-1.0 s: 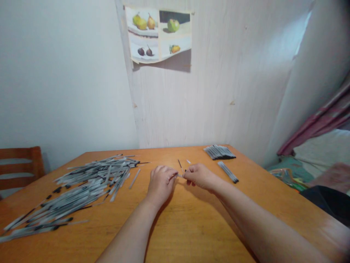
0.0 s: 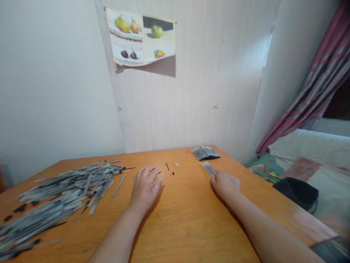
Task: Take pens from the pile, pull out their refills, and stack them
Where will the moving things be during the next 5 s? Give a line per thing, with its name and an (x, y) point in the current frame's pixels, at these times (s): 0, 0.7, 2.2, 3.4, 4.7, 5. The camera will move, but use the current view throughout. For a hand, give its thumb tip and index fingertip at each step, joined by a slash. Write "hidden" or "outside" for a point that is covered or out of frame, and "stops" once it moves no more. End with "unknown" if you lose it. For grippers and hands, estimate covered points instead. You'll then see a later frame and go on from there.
translucent pen barrel: (118, 186) (118, 186) (118, 186) hidden (141, 175) (142, 178)
left hand: (161, 179)/(160, 173) (161, 179)/(161, 174) (158, 178)/(158, 175) (124, 185)/(125, 182) (143, 168)/(144, 172) (145, 170)/(145, 175)
right hand: (215, 177)/(217, 179) (208, 171)/(216, 170) (220, 165)/(218, 168) (173, 176)/(174, 180) (173, 168)/(172, 171) (172, 169)/(172, 167)

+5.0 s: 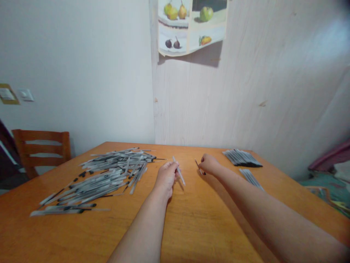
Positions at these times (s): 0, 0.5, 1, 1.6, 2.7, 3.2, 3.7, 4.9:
translucent pen barrel: (179, 171) (178, 173) (177, 176) (171, 167) (188, 177) (188, 180) (190, 182) (186, 179)
thin black pen refill: (197, 165) (191, 164) (182, 166) (180, 169) (203, 151) (202, 156) (201, 160) hidden
left hand: (180, 163)/(179, 168) (180, 166)/(180, 170) (178, 167)/(178, 170) (169, 160)/(170, 162) (191, 170)/(191, 172) (193, 173)/(193, 175) (195, 176)/(195, 180) (190, 171)/(190, 173)
right hand: (202, 167)/(202, 165) (195, 174)/(195, 169) (188, 173)/(189, 174) (185, 175)/(185, 177) (215, 140)/(216, 141) (212, 143)/(213, 144) (208, 145)/(211, 145) (201, 156)/(201, 160)

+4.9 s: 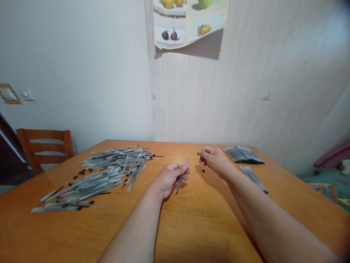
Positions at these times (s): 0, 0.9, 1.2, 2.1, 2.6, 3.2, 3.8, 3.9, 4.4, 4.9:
small black end plug: (203, 171) (199, 164) (195, 159) (193, 162) (195, 165) stops
left hand: (187, 168)/(188, 171) (189, 170)/(189, 173) (190, 171)/(190, 175) (191, 172)/(190, 176) (193, 175)/(192, 179) (195, 176)/(192, 180) (194, 175)/(191, 179) stops
right hand: (199, 153)/(199, 157) (199, 165)/(200, 169) (196, 161)/(196, 162) (196, 165)/(194, 164) (196, 168)/(196, 170) (191, 163)/(201, 172) (193, 165)/(199, 170) (192, 164)/(201, 172) (194, 163)/(197, 168) (191, 159)/(199, 170)

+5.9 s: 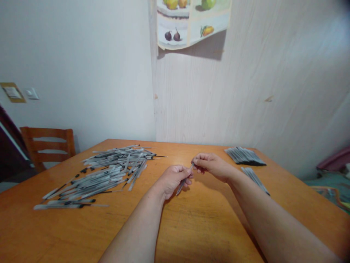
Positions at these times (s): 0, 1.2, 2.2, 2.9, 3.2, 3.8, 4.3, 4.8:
translucent pen barrel: (185, 179) (187, 175) (178, 169) (167, 161) (166, 161) (169, 161) stops
small black end plug: (192, 162) (193, 159) (180, 152) (155, 148) (154, 148) (156, 150) (155, 153) (157, 149)
small clear pen tip: hidden hidden (207, 165) (180, 173) (178, 173) (181, 171) stops
left hand: (193, 171)/(191, 176) (194, 171)/(189, 176) (183, 164)/(182, 167) (168, 154)/(165, 157) (167, 154)/(165, 157) (170, 156)/(168, 159) stops
right hand: (193, 161)/(195, 166) (193, 157)/(197, 161) (208, 166)/(209, 165) (180, 173)/(182, 177) (179, 174)/(180, 177) (179, 171)/(180, 173) stops

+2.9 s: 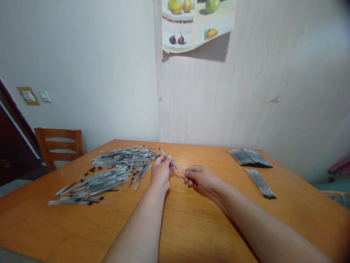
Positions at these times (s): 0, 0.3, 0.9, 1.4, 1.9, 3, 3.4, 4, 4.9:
translucent pen barrel: (171, 161) (170, 161) (173, 162) (174, 162) (174, 161) (204, 178) (257, 167) (270, 182) (262, 178)
left hand: (172, 155)/(169, 158) (171, 155)/(169, 158) (174, 156)/(173, 159) (175, 157)/(173, 160) (176, 156)/(174, 159) (201, 178)/(204, 176) (202, 178)/(204, 170) (246, 198)/(245, 193) (268, 195)/(266, 195)
right hand: (184, 174)/(186, 177) (183, 174)/(184, 178) (183, 172)/(184, 174) (184, 169)/(185, 172) (182, 171)/(184, 173) (209, 181)/(213, 187) (260, 173)/(264, 180) (279, 190)/(280, 194) (273, 186)/(264, 184)

